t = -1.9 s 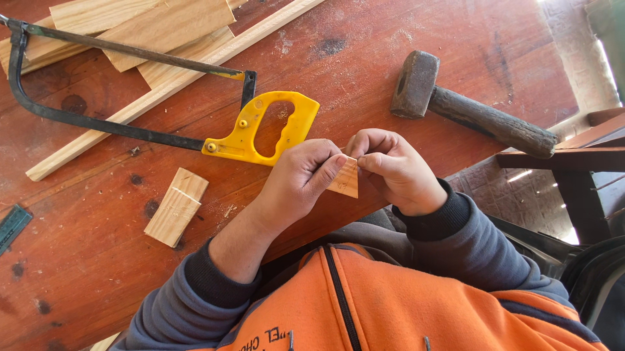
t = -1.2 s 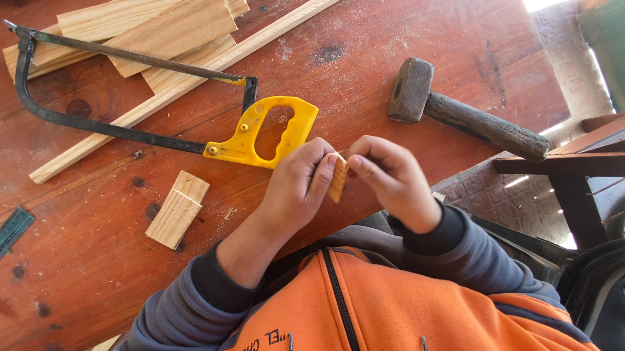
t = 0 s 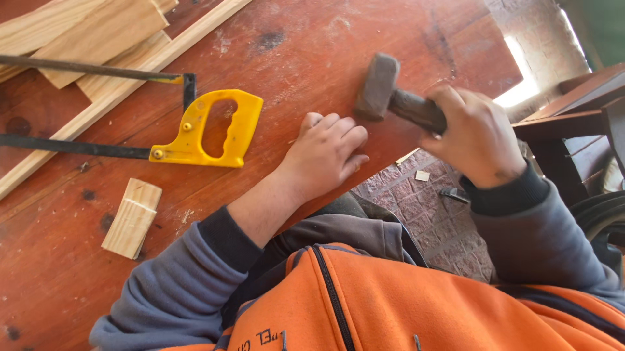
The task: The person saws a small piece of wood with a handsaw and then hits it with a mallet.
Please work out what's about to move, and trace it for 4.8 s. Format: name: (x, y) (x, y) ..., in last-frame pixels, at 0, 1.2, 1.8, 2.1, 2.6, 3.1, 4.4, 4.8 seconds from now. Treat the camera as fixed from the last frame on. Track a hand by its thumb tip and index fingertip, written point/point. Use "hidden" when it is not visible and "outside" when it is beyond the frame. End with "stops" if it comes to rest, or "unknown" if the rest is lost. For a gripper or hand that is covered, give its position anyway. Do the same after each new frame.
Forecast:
small angled wood piece: hidden hidden hidden (390, 159) (390, 160) (374, 167) (132, 240) (129, 231)
metal-headed mallet: (402, 99) (416, 209) (416, 205) (419, 206) (404, 205) (415, 107) (378, 91) (378, 91)
left hand: (367, 158)/(356, 147) (398, 161)/(395, 150) (396, 155)/(392, 149) (396, 156)/(391, 148) (399, 157)/(389, 148) (371, 185)/(368, 153) (153, 263)/(78, 234) (143, 247)/(97, 221)
right hand: (427, 135)/(430, 103) (412, 236)/(424, 228) (407, 228)/(415, 222) (410, 228)/(416, 226) (401, 233)/(409, 221) (414, 139)/(438, 111) (144, 241)/(128, 223) (144, 230)/(126, 212)

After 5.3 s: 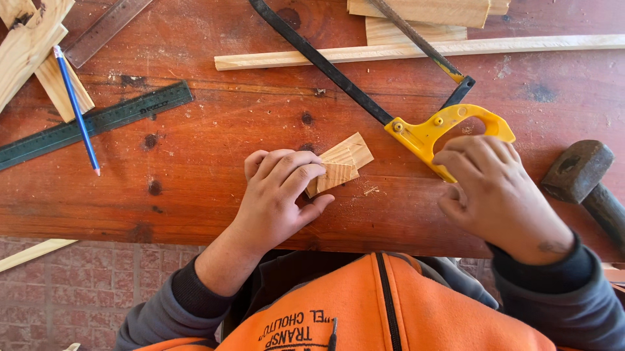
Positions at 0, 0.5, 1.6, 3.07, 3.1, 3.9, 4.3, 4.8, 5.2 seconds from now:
yellow-handled hacksaw: (402, 90) (413, 107) (365, 192) (364, 198) (364, 198) (360, 198) (348, 178) (329, 150) (328, 147)
left hand: (333, 191)/(321, 172) (321, 187)/(330, 184) (331, 187)/(333, 183) (328, 185)/(329, 180) (327, 185)/(329, 180) (329, 183)/(333, 176) (328, 184)/(330, 179) stops
right hand: (454, 191)/(437, 163) (451, 194)/(477, 192) (431, 291)/(438, 291) (432, 300)/(436, 297) (431, 300)/(436, 298) (428, 299)/(432, 296) (414, 271)/(415, 270) (391, 240)/(393, 243) (390, 233)/(389, 236)

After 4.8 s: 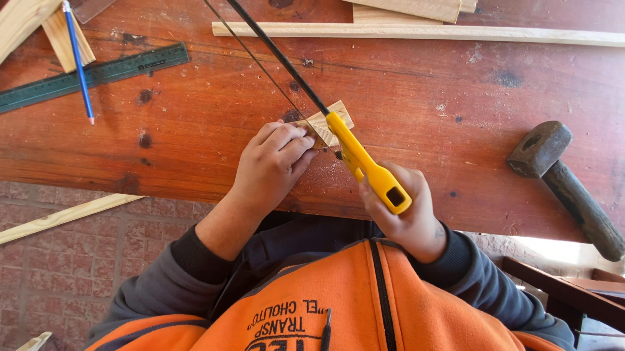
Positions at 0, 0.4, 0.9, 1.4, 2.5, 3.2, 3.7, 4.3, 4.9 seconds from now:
small angled wood piece: (323, 134) (322, 135) (323, 135) (321, 134) (325, 134) (321, 137) (319, 130) stops
yellow-handled hacksaw: (312, 107) (312, 107) (314, 105) (307, 104) (323, 122) (329, 139) (333, 134) (279, 96) (295, 85)
left hand: (314, 145)/(313, 142) (314, 145)/(311, 141) (318, 146)/(313, 141) (319, 144)/(312, 141) (319, 144)/(310, 144) (319, 148)/(312, 144) (316, 143)/(310, 137) (313, 142)/(304, 135) (310, 142)/(311, 120)
right hand: (365, 191)/(367, 194) (364, 186)/(364, 190) (365, 182)/(363, 188) (357, 180)/(360, 187) (370, 198)/(374, 213) (381, 226)/(388, 236) (385, 215)/(392, 234) (345, 181)/(347, 181) (350, 175)/(356, 187)

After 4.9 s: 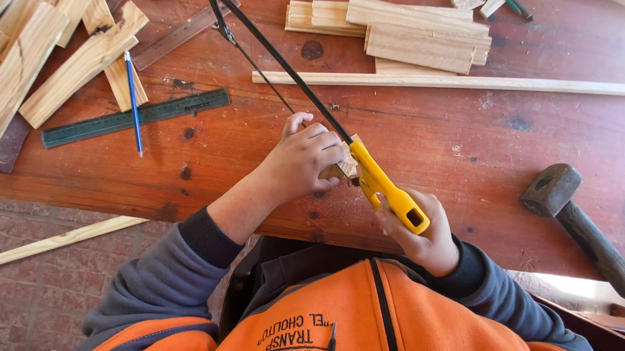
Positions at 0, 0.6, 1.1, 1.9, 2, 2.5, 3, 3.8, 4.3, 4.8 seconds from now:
yellow-handled hacksaw: (330, 132) (338, 151) (334, 139) (332, 141) (342, 140) (360, 168) (347, 152) (342, 148) (349, 161) (333, 135)
left hand: (336, 177)/(338, 158) (334, 180)/(338, 159) (339, 177)/(338, 160) (340, 175)/(338, 155) (339, 176)/(338, 155) (342, 178)/(335, 159) (337, 175)/(335, 160) (337, 175)/(336, 159) (336, 171)/(334, 157) (341, 169)/(338, 145)
right hand: (379, 213)/(384, 224) (390, 229)/(398, 230) (383, 209)/(389, 226) (381, 215)/(390, 222) (387, 210)/(392, 223) (411, 236)/(416, 249) (401, 231)/(406, 227) (390, 223)/(395, 225) (407, 236)/(405, 234) (381, 216)/(386, 225)

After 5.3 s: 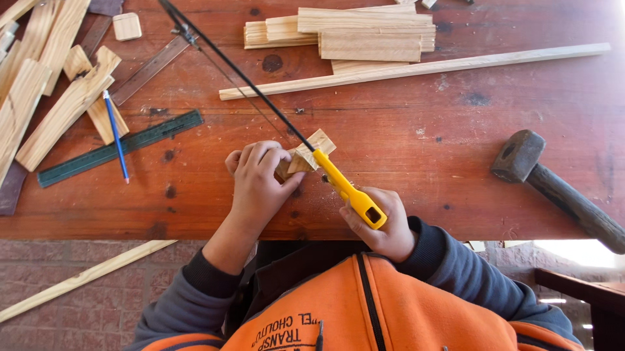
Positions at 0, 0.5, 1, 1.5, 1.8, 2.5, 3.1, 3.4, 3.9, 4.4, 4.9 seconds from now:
small angled wood piece: (297, 163) (370, 189) (456, 222) (455, 219) (455, 218) (444, 219) (423, 209) stops
yellow-handled hacksaw: (293, 137) (369, 169) (472, 206) (468, 213) (481, 212) (480, 221) (445, 207) (447, 207) (438, 197) (441, 197) (440, 206)
left hand: (301, 173)/(286, 162) (371, 198)/(364, 181) (446, 227)/(448, 216) (445, 225)/(442, 216) (445, 226)/(442, 216) (439, 229)/(451, 208) (417, 218)/(425, 199) (421, 217)/(428, 199) (424, 216)/(430, 205) stops
right hand: (344, 209)/(351, 215) (415, 257)/(419, 262) (487, 303)/(488, 310) (499, 313)/(502, 319) (509, 306)/(505, 315) (523, 320)/(525, 316) (506, 298)/(509, 282) (508, 294)/(506, 290) (494, 280)/(495, 280) (492, 282)/(491, 283) (483, 293)/(488, 286)

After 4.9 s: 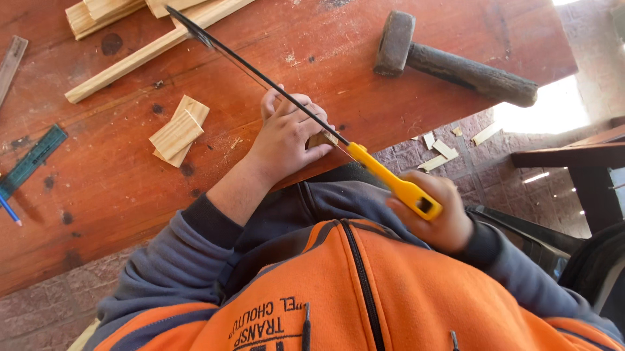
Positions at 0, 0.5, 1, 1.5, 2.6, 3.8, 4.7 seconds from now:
small angled wood piece: (323, 140) (324, 140) (324, 138) (324, 138) (327, 136) (324, 136) (376, 149)
yellow-handled hacksaw: (324, 130) (357, 145) (333, 129) (326, 130) (321, 124) (335, 133) (401, 164)
left hand: (329, 147)/(323, 133) (329, 148)/(324, 133) (327, 146)/(323, 132) (326, 146)/(322, 134) (324, 146)/(322, 135) (326, 147)/(322, 135) (384, 157)/(381, 138)
right hand: (389, 199)/(394, 190) (423, 208)/(429, 214) (402, 192)/(407, 191) (392, 191)/(391, 192) (391, 193)/(394, 191) (407, 198)/(409, 197) (464, 238)/(470, 241)

